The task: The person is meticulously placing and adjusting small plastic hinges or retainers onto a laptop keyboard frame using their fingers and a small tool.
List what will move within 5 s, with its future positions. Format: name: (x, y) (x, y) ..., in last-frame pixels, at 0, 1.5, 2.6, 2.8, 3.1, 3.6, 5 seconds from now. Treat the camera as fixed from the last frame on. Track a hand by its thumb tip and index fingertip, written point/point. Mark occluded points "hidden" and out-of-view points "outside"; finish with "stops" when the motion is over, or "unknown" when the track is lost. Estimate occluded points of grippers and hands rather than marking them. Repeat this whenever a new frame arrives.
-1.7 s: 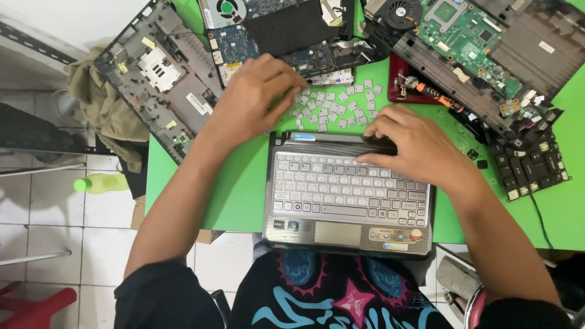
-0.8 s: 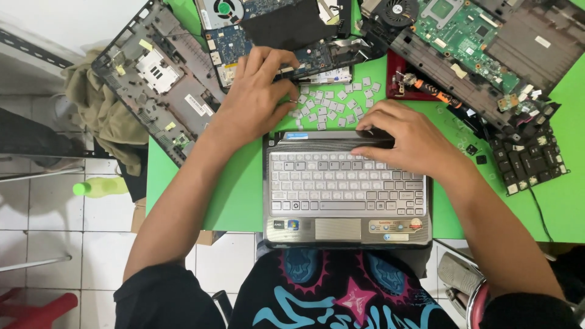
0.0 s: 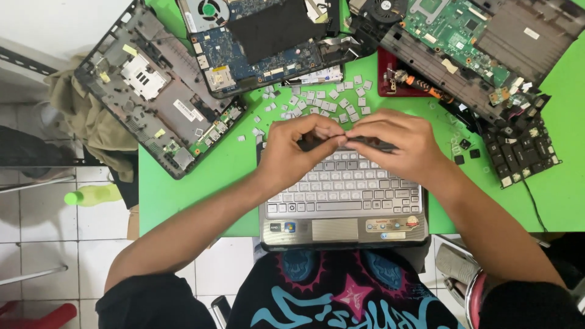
small silver keycap: (345, 136) (364, 162) (364, 166) (366, 164) (366, 165) (363, 163) hidden
left hand: (346, 142)/(347, 134) (354, 170)/(353, 170) (358, 192)/(347, 171) (360, 194)/(349, 175) (360, 191)/(352, 176) (356, 175)/(348, 168) (358, 193)/(364, 170)
right hand: (348, 143)/(346, 135) (370, 173)/(367, 171) (372, 178)/(370, 173) (371, 179)/(369, 174) (373, 177)/(369, 173) (371, 179)/(368, 171) (394, 137)/(392, 143)

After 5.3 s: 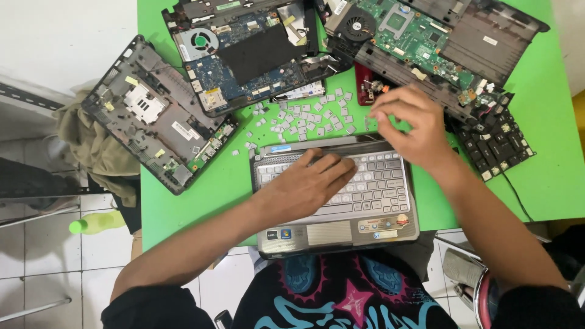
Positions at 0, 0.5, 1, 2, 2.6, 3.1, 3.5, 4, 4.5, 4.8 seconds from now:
small silver keycap: (350, 129) (350, 129) (350, 129) (350, 128) (354, 140) (342, 152) (339, 152) stops
left hand: (338, 185)/(350, 174) (302, 135)/(323, 126) (262, 97)/(277, 88) (289, 121)/(301, 117) (325, 150)/(327, 138) (338, 157)/(338, 154) (335, 154)/(339, 152) (333, 157)/(340, 156) (334, 157)/(338, 156) (334, 164)/(337, 154)
right hand: (376, 109)/(373, 117) (366, 127)/(362, 132) (376, 114)/(366, 112) (355, 128)/(350, 125) (359, 141)/(353, 131) (348, 159)/(346, 151) (350, 156)/(347, 145) (347, 159)/(342, 147) (344, 158)/(337, 148) (345, 157)/(342, 152)

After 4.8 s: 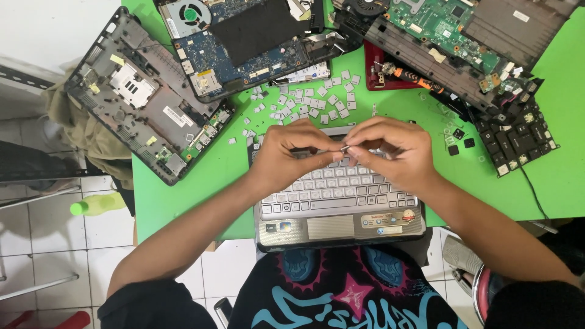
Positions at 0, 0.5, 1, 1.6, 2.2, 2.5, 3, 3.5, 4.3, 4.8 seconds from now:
small silver keycap: (345, 149) (344, 150) (340, 141) (344, 150) (343, 158) (353, 126) (364, 115) (363, 107) stops
left hand: (339, 158)/(342, 148) (339, 155)/(344, 151) (337, 148)/(342, 143) (343, 154)/(345, 144) (343, 164)/(341, 159) (325, 133)/(325, 130) (299, 103)/(301, 104) (296, 102)/(299, 100) (312, 133)/(297, 73) (287, 90)/(284, 73)
right hand: (351, 151)/(348, 145) (354, 149)/(350, 145) (347, 146)/(344, 139) (349, 152)/(349, 144) (347, 158)/(348, 159) (359, 127)/(362, 126) (370, 114)/(370, 114) (370, 109)/(368, 111) (344, 145)/(342, 130) (352, 138)/(350, 130)

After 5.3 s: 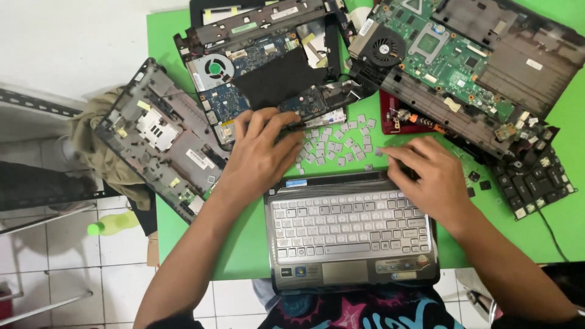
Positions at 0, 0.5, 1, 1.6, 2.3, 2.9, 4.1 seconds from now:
small silver keycap: (379, 152) (379, 152) (379, 152) (383, 154) (391, 154) (385, 161) (383, 202)
left hand: (298, 144)/(298, 142) (300, 145)/(301, 142) (290, 140)/(286, 137) (289, 146)/(284, 152) (299, 149)/(291, 146) (312, 158)/(304, 157) (363, 190)/(360, 187)
right hand: (389, 156)/(382, 152) (390, 163)/(372, 161) (392, 164)/(372, 161) (385, 162)/(382, 155) (391, 155)/(394, 153) (388, 166)/(382, 159) (381, 212)/(382, 204)

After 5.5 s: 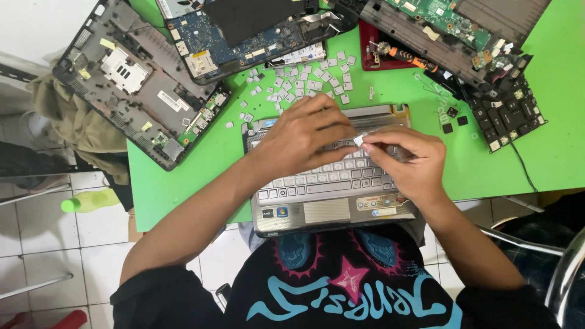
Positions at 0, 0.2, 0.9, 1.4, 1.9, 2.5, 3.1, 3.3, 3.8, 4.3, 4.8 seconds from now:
left hand: (356, 149)/(354, 136) (352, 140)/(350, 130) (341, 121)/(338, 120) (346, 143)/(344, 144) (347, 146)/(345, 146) (349, 138)/(345, 139) (350, 145)/(348, 145) (348, 146)/(347, 147) (340, 151)/(334, 146) (340, 151)/(337, 147) (343, 148)/(346, 139)
right hand: (367, 146)/(366, 139) (359, 142)/(360, 127) (368, 152)/(365, 143) stops

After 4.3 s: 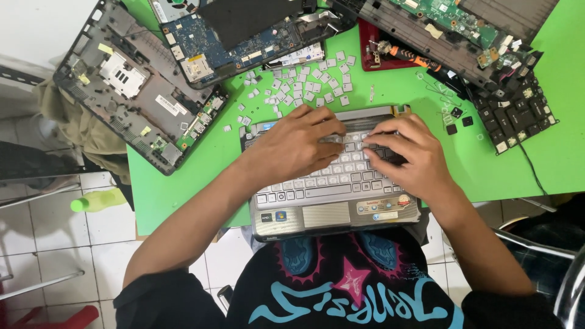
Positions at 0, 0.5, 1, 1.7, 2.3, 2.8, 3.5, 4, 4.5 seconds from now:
left hand: (339, 155)/(336, 151) (343, 152)/(345, 143) (345, 161)/(343, 147) (347, 158)/(350, 151) (345, 157)/(349, 150) (347, 156)/(351, 151) (349, 158)/(353, 151) (345, 164)/(351, 155) (343, 167)/(348, 155)
right hand: (364, 151)/(367, 142) (365, 151)/(366, 143) (365, 149)/(367, 142) (364, 151)/(366, 148) (371, 160)/(366, 150) (373, 159)/(366, 152) (373, 160)/(365, 153) (375, 163)/(367, 153) (369, 161)/(371, 162)

